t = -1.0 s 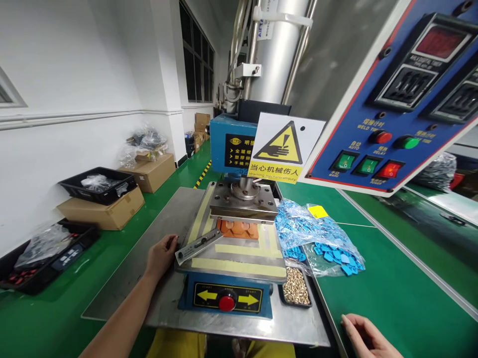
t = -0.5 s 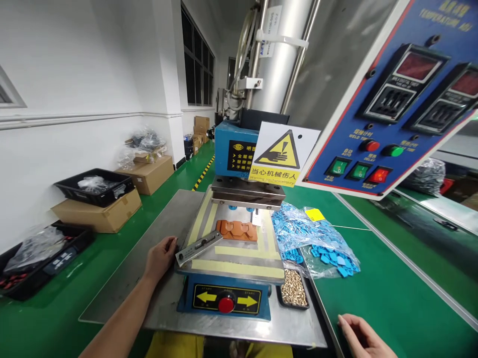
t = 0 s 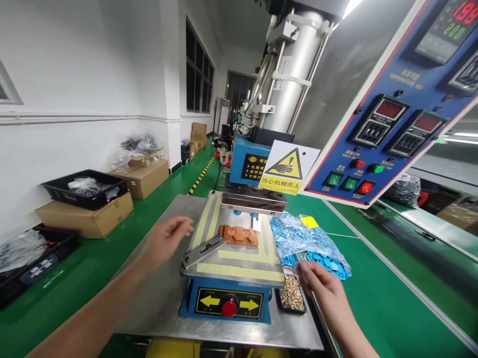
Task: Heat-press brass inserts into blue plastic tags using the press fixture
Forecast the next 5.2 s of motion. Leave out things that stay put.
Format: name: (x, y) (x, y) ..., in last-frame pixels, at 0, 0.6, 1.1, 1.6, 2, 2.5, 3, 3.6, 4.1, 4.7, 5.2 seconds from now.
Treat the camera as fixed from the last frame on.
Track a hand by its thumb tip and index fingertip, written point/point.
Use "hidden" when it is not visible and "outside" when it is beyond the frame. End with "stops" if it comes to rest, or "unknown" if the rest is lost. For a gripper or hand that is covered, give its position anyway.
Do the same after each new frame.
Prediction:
blue plastic tag: (237, 212) (238, 214) (238, 214) (238, 214) (248, 244) outside hidden hidden hidden hidden hidden
blue plastic tag: (254, 215) (254, 217) (252, 218) (254, 224) (262, 248) outside hidden hidden hidden hidden hidden
left hand: (189, 224)/(189, 224) (238, 212)/(236, 216) unknown
right hand: (301, 267)/(297, 271) (255, 216)/(256, 220) (255, 217)/(255, 220) (255, 226)/(255, 232) (266, 248)/(264, 256) outside unknown

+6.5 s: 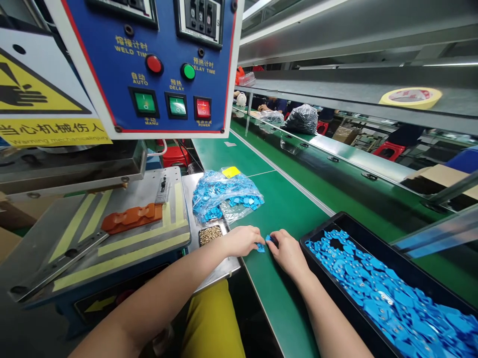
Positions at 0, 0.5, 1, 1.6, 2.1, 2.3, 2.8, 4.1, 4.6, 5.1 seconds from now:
blue plastic tag: (260, 248) (262, 250) (272, 256) (267, 248) (265, 247) (270, 247) (114, 244) hidden (120, 215) (122, 217)
blue plastic tag: (268, 239) (269, 237) (270, 232) (270, 230) (270, 226) (274, 227) (200, 236) hidden (144, 208) (144, 211)
left hand: (259, 248)/(265, 247) (261, 252)/(268, 252) (276, 269)/(271, 253) (269, 258)/(262, 248) (267, 252)/(266, 247) (270, 253)/(268, 246) (101, 254)/(114, 242) (103, 223)/(123, 217) (112, 225)/(121, 209) (113, 227)/(121, 216)
right hand: (270, 240)/(269, 240) (271, 239)/(271, 239) (270, 234)/(271, 234) (270, 232)/(271, 233) (272, 230)/(273, 229) (271, 231)/(274, 228) (199, 247)/(196, 239) (142, 215)/(140, 214) (140, 219)/(136, 202) (138, 226)/(134, 207)

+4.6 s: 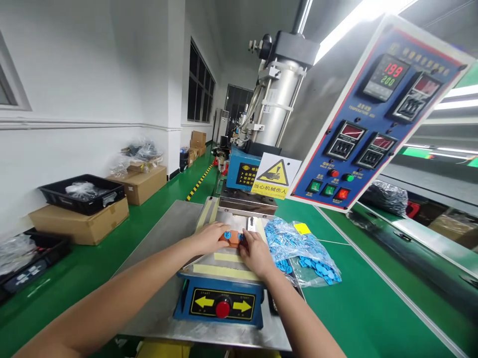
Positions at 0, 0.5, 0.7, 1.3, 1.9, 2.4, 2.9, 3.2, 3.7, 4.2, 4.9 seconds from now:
small brass insert: hidden hidden hidden hidden hidden (282, 300) (226, 273) (210, 246) (226, 230) stops
small brass insert: hidden hidden hidden hidden hidden (295, 288) (252, 246) (242, 235) stops
left hand: (228, 243)/(233, 233) (228, 245)/(231, 237) (233, 254)/(236, 237) (280, 295)/(288, 297) (286, 296)/(291, 300) (276, 306)/(283, 304) (223, 275)/(227, 275) (206, 248)/(211, 248) (224, 230)/(226, 232) (227, 230)/(231, 234) (224, 230)/(231, 233)
right hand: (243, 246)/(241, 231) (240, 251)/(239, 234) (256, 259)/(258, 239) (293, 300)/(287, 297) (290, 299)/(288, 300) (298, 292)/(295, 294) (257, 249)/(252, 250) (244, 236)/(242, 240) (240, 238)/(238, 240) (246, 242)/(236, 233) (248, 242)/(239, 237)

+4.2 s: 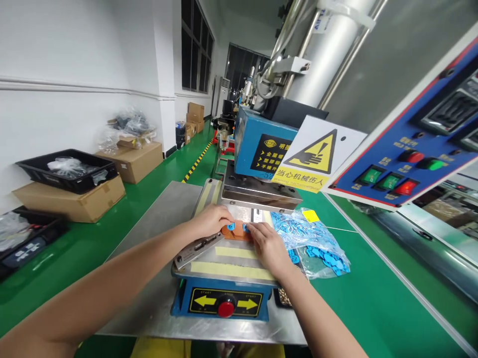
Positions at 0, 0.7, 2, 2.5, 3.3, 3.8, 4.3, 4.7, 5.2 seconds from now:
small brass insert: hidden hidden hidden hidden (297, 320) (281, 315) (265, 321) (221, 272) (230, 223)
small brass insert: hidden hidden hidden hidden hidden (307, 290) (286, 262) (253, 224) (248, 224)
left hand: (231, 221)/(236, 225) (228, 221)/(235, 224) (292, 292)/(298, 293) (306, 316)/(318, 316) (303, 326)/(294, 317) (286, 321)/(281, 322) (267, 322)/(265, 324) (219, 272)/(226, 277) (229, 224)/(232, 226)
right hand: (253, 235)/(242, 225) (256, 235)/(245, 229) (299, 296)/(296, 298) (300, 296)/(295, 294) (297, 295)/(293, 297) (310, 296)/(305, 294) (290, 264)/(287, 263) (254, 222)/(254, 226) (250, 222)/(248, 227)

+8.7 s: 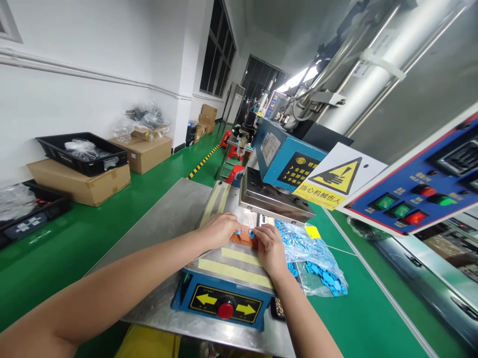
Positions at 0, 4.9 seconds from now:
left hand: (233, 229)/(240, 235) (183, 233)/(184, 236)

